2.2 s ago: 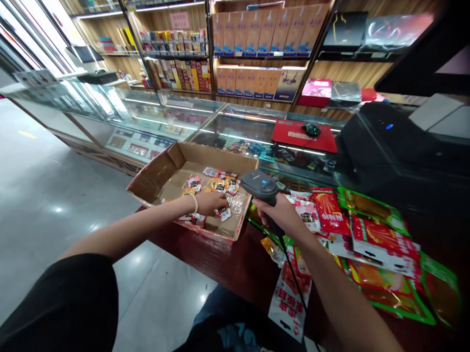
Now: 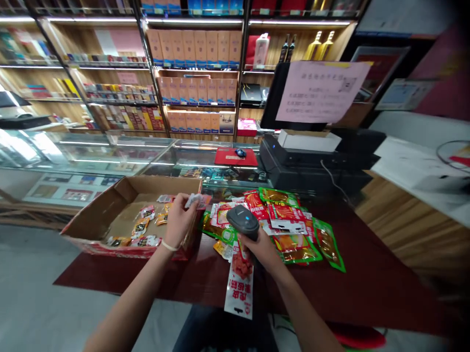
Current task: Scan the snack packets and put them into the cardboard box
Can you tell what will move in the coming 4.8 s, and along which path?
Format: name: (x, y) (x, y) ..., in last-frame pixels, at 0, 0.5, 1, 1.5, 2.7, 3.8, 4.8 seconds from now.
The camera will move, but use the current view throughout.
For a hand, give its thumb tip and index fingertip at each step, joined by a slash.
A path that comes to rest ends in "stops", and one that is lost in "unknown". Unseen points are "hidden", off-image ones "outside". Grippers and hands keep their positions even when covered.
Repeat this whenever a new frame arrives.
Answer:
black barcode scanner: (243, 223) (293, 229) (284, 224) (223, 199) (173, 198) (229, 204) (226, 212)
small pink and white snack packet: (199, 201) (246, 211) (243, 213) hidden hidden hidden hidden
small orange snack packet: (140, 228) (140, 228) (140, 228) (140, 228) (140, 225) (192, 197) (183, 193)
left hand: (198, 201)/(194, 202) (248, 215)/(250, 212) (248, 214)/(249, 209) (173, 198)/(176, 193) (139, 232)/(149, 221) (191, 200)/(193, 191) (182, 193)/(182, 195)

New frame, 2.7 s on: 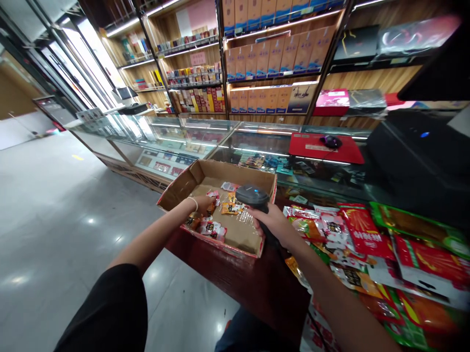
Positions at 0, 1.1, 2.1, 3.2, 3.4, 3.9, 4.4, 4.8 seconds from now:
black barcode scanner: (253, 198) (357, 237) (341, 243) outside outside outside (419, 262) (286, 206)
small orange snack packet: (208, 210) (283, 207) (267, 196) (362, 267) (393, 297) (406, 301) hidden hidden
left hand: (206, 216)/(214, 207) (277, 206)/(280, 195) (263, 194)/(262, 196) (349, 266)/(347, 259) (373, 276)/(386, 276) (379, 293)/(400, 295) (315, 235)/(317, 223) (212, 198)/(213, 192)
right hand: (247, 210)/(256, 222) (339, 254)/(348, 273) (325, 262)/(334, 268) outside outside outside (401, 284)/(404, 301) (276, 222)/(285, 228)

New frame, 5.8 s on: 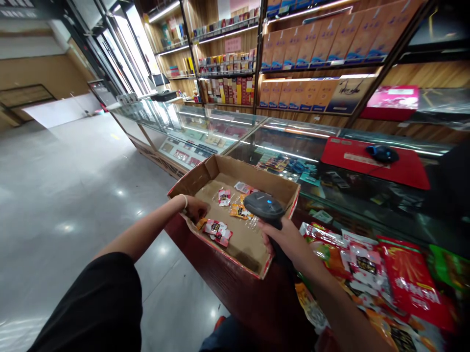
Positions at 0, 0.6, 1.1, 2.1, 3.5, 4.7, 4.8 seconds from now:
black barcode scanner: (265, 208) (284, 215) (367, 272) (338, 281) outside (287, 212) (276, 207)
small orange snack packet: (201, 222) (224, 195) (265, 196) (279, 209) (358, 323) hidden hidden
left hand: (198, 224)/(202, 219) (225, 196)/(217, 193) (267, 185)/(266, 191) (278, 201)/(274, 206) (350, 301)/(354, 296) (228, 204)/(226, 203) (226, 207)/(225, 206)
right hand: (256, 224)/(263, 230) (272, 230)/(275, 232) (341, 288)/(342, 296) (327, 301)/(329, 273) outside (275, 227)/(283, 232) (265, 221)/(273, 225)

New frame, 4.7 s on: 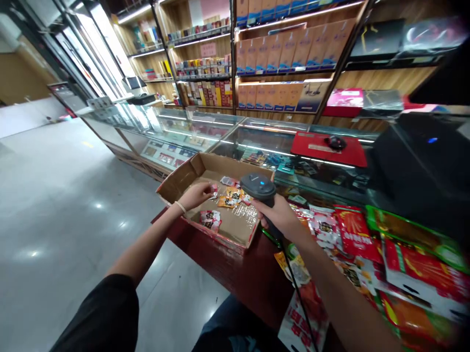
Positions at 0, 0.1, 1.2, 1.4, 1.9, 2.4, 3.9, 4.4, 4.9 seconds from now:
black barcode scanner: (258, 189) (251, 187) (253, 190) (259, 203) (274, 220) (341, 235) (303, 208) (245, 188) (245, 187)
small pink and white snack packet: (214, 190) (212, 190) (217, 179) (224, 180) (228, 175) (258, 189) hidden hidden hidden
left hand: (213, 194)/(212, 194) (212, 197)/(211, 197) (216, 182)/(215, 184) (222, 181)/(220, 181) (228, 181)/(222, 182) (261, 200)/(250, 199) (237, 193)/(239, 188) (209, 190)/(208, 190) (207, 229)/(215, 221)
right hand: (251, 201)/(258, 206) (243, 199)/(250, 203) (244, 203)/(251, 204) (251, 218)/(257, 206) (265, 237)/(270, 234) (323, 247)/(329, 254) (289, 224)/(298, 235) (236, 198)/(245, 202) (239, 198)/(246, 202)

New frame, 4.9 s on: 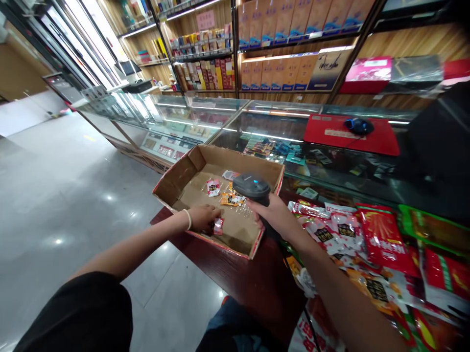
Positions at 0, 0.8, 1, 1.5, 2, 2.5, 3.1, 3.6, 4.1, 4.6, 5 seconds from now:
black barcode scanner: (252, 189) (280, 205) (307, 228) (332, 255) (398, 297) outside outside (360, 260) (252, 197) stops
small pink and white snack packet: (216, 225) (209, 201) (232, 211) (267, 212) (277, 220) hidden hidden hidden hidden hidden hidden
left hand: (210, 231)/(219, 222) (214, 181)/(220, 187) (237, 191)/(247, 195) (267, 199)/(262, 190) (271, 204)/(269, 196) (320, 285)/(322, 278) (318, 306)/(327, 292) (238, 206)/(241, 189) (214, 205)/(219, 186) (216, 204)/(217, 187) (216, 203)/(216, 197)
right hand: (245, 202)/(253, 206) (265, 226)/(273, 231) (290, 250)/(296, 252) (317, 278)/(323, 251) unknown

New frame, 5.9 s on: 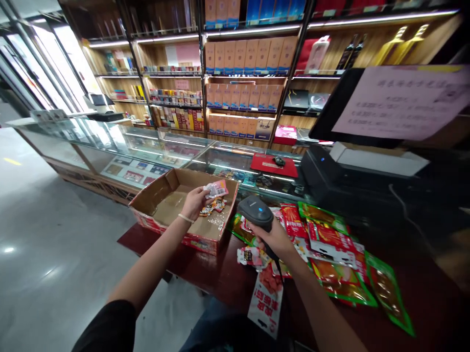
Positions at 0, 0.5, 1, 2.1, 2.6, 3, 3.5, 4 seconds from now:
black barcode scanner: (256, 212) (303, 233) outside (359, 246) (239, 195) (225, 191) (226, 191) (238, 193)
small pink and white snack packet: (216, 189) (254, 200) (377, 306) hidden (372, 310) stops
small orange snack packet: hidden hidden (203, 211) (203, 211) (203, 211) (207, 201) (209, 203) (207, 180)
left hand: (212, 190)/(210, 190) (249, 203)/(242, 200) (369, 305)/(371, 309) (292, 218)/(291, 212) (200, 194)/(199, 192) (205, 206)/(208, 201) (206, 210)/(209, 206) (203, 177)/(204, 177)
right hand: (249, 224)/(253, 217) (296, 245)/(299, 242) outside (340, 253)/(345, 269) (231, 204)/(238, 212) (217, 199)/(223, 202) (218, 198)/(223, 203) (230, 200)/(234, 207)

